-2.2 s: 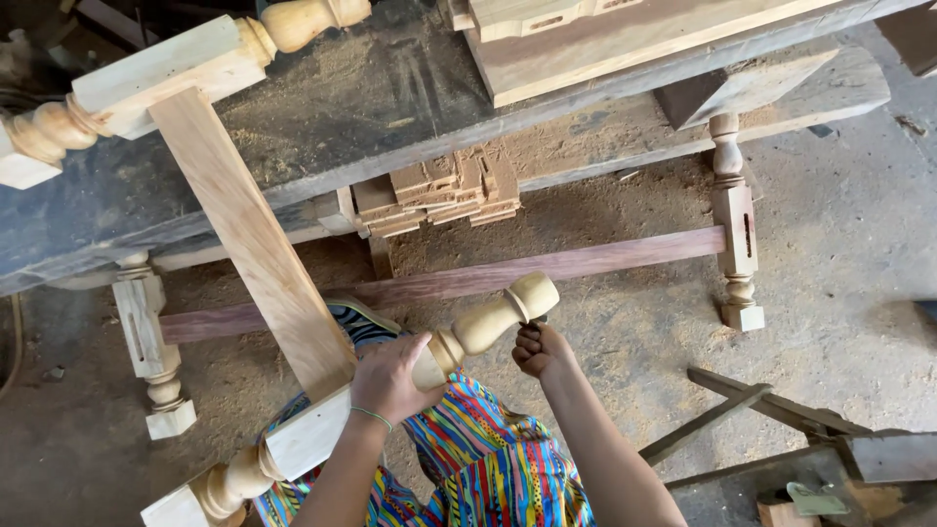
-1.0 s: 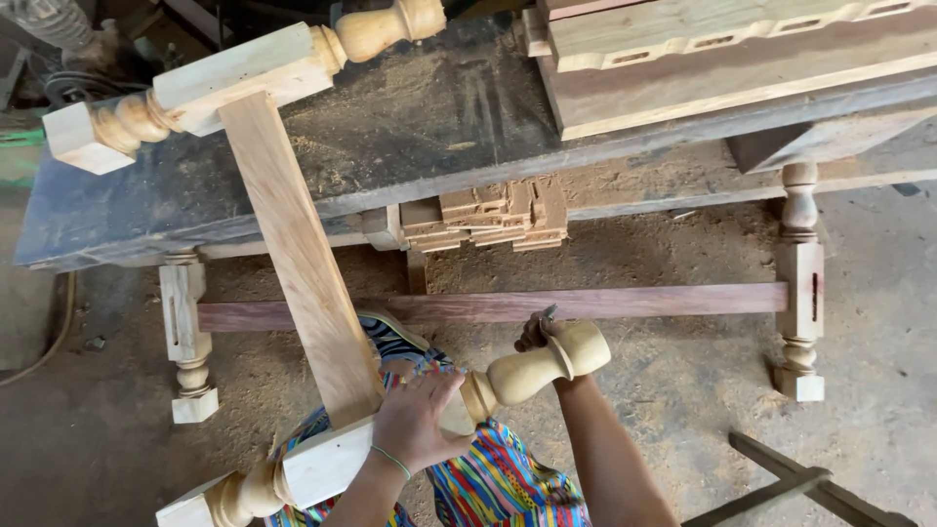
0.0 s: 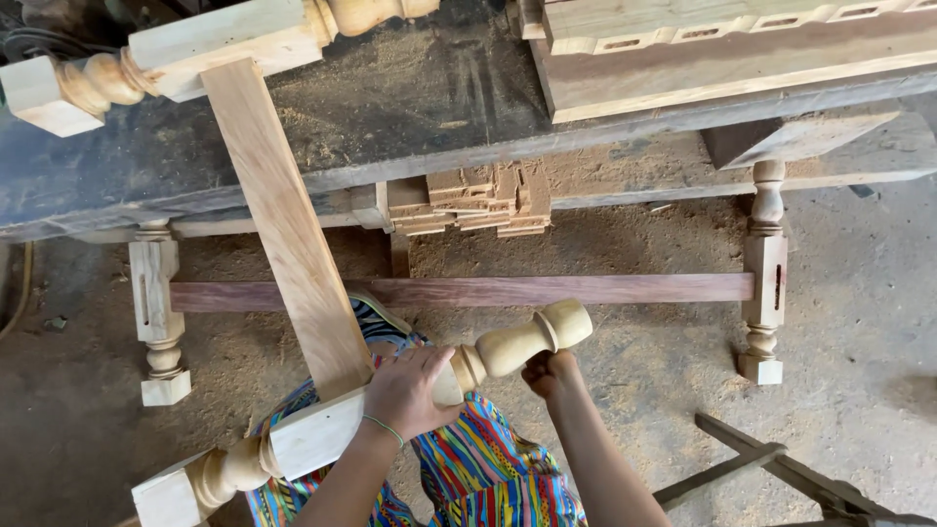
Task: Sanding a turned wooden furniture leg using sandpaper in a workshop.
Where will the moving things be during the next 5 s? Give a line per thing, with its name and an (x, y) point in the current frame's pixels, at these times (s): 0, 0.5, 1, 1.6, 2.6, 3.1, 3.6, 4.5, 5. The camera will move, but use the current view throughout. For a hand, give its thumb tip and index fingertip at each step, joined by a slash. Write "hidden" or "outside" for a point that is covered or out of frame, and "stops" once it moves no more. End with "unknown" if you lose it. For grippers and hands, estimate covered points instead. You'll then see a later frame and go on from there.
pale wooden frame with two turned legs: (287, 230) (288, 229) (286, 227) (287, 226) (290, 228) (293, 233) (303, 245) (312, 248) (317, 242)
dark folded sandpaper: (552, 332) (576, 360) (580, 347) (574, 350) (464, 363) (463, 357) (467, 350) (498, 313) (493, 346)
left hand: (454, 404)/(450, 345) (460, 402)/(452, 344) (457, 397)/(450, 344) (459, 400)/(450, 346) (459, 400)/(448, 343) (462, 403)/(445, 358) (477, 398)/(456, 350) (494, 384)/(461, 333) (494, 389)/(458, 339)
right hand: (551, 347)/(550, 352) (569, 351)/(563, 357) (572, 341)/(575, 339) (560, 340)/(568, 341) (470, 354)/(473, 340) (463, 355)/(468, 324) (467, 342)/(462, 318) (497, 325)/(497, 306) (494, 338)/(488, 329)

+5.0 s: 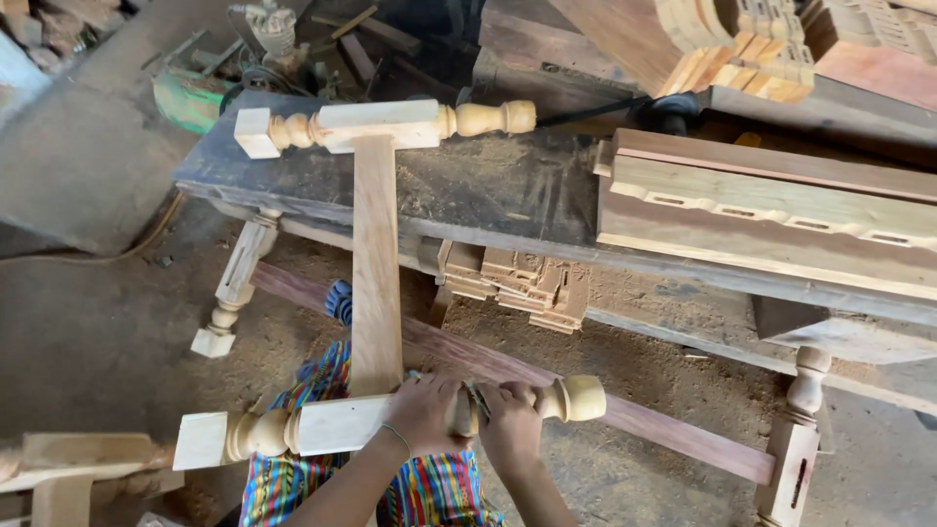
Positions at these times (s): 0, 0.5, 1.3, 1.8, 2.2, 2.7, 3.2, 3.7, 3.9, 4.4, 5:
dark folded sandpaper: (477, 400) (477, 385) (478, 376) (476, 380) (483, 385) (481, 404) (484, 405) (483, 406) (477, 391) (484, 415) (472, 397)
left hand: (465, 442)/(452, 385) (466, 442)/(458, 385) (467, 440)/(458, 381) (465, 443)/(454, 383) (463, 440)/(452, 388) (461, 446)/(454, 384) (460, 445)/(453, 381) (459, 446)/(453, 378) (462, 450)/(459, 370) (463, 448)/(460, 366) (464, 445)/(461, 373)
right hand: (480, 393)/(478, 383) (485, 388)/(491, 390) (479, 381)/(489, 392) (478, 387)/(484, 394) (487, 394)/(493, 385) (486, 408)/(480, 398) (483, 408)/(481, 401) (479, 410)/(482, 395) (480, 396)/(485, 391) (483, 420)/(490, 396) (476, 400)/(481, 391)

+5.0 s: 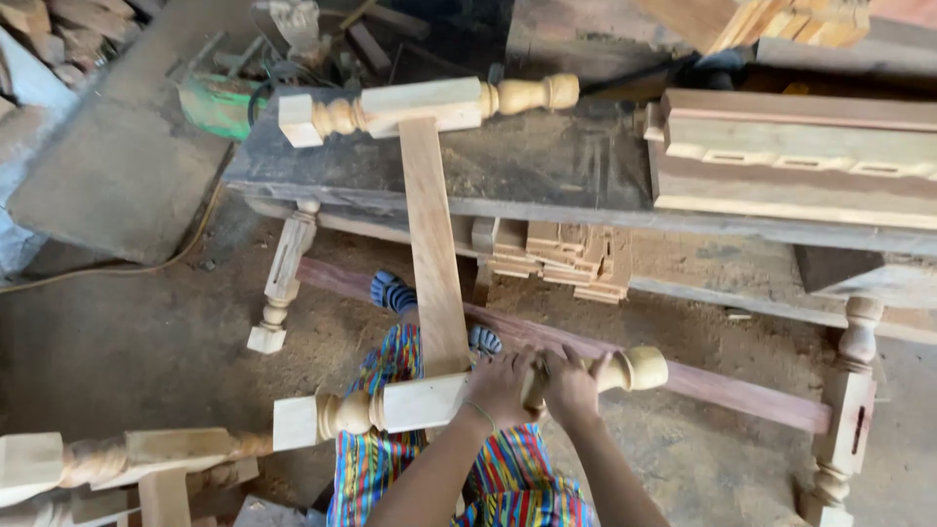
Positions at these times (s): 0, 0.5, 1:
dark folded sandpaper: (537, 373) (538, 409) (566, 432)
left hand: (537, 418)/(527, 351) (532, 413)/(540, 373) (551, 392)/(537, 370)
right hand: (542, 376)/(545, 367) (544, 423)/(542, 401) (570, 434)/(561, 431)

